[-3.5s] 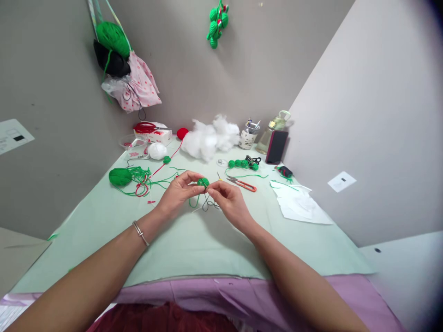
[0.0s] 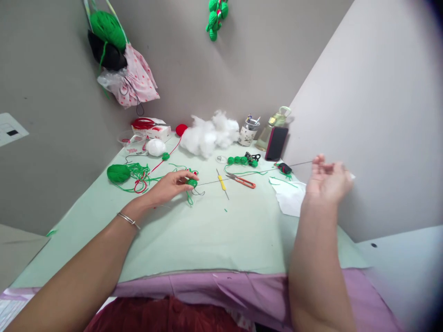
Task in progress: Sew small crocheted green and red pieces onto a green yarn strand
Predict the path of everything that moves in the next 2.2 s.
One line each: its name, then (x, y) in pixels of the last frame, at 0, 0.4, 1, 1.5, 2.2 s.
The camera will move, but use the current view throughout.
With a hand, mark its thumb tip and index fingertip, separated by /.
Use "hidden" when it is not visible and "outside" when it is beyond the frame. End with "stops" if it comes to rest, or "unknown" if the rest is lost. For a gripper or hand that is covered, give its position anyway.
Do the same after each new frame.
small green crocheted ball: (192, 184) (199, 185) (202, 189) (200, 183) (200, 185)
sewing needle with black thread: (316, 162) (227, 175) (235, 170) (222, 175) (210, 186)
left hand: (196, 187)/(198, 182) (200, 188)/(204, 181) (202, 190)/(207, 185) (200, 190)/(204, 179) (200, 191)/(205, 180)
right hand: (335, 160)/(337, 168) (234, 169)/(229, 172) (241, 166)/(239, 171) (227, 175)/(225, 179) (218, 185)/(213, 190)

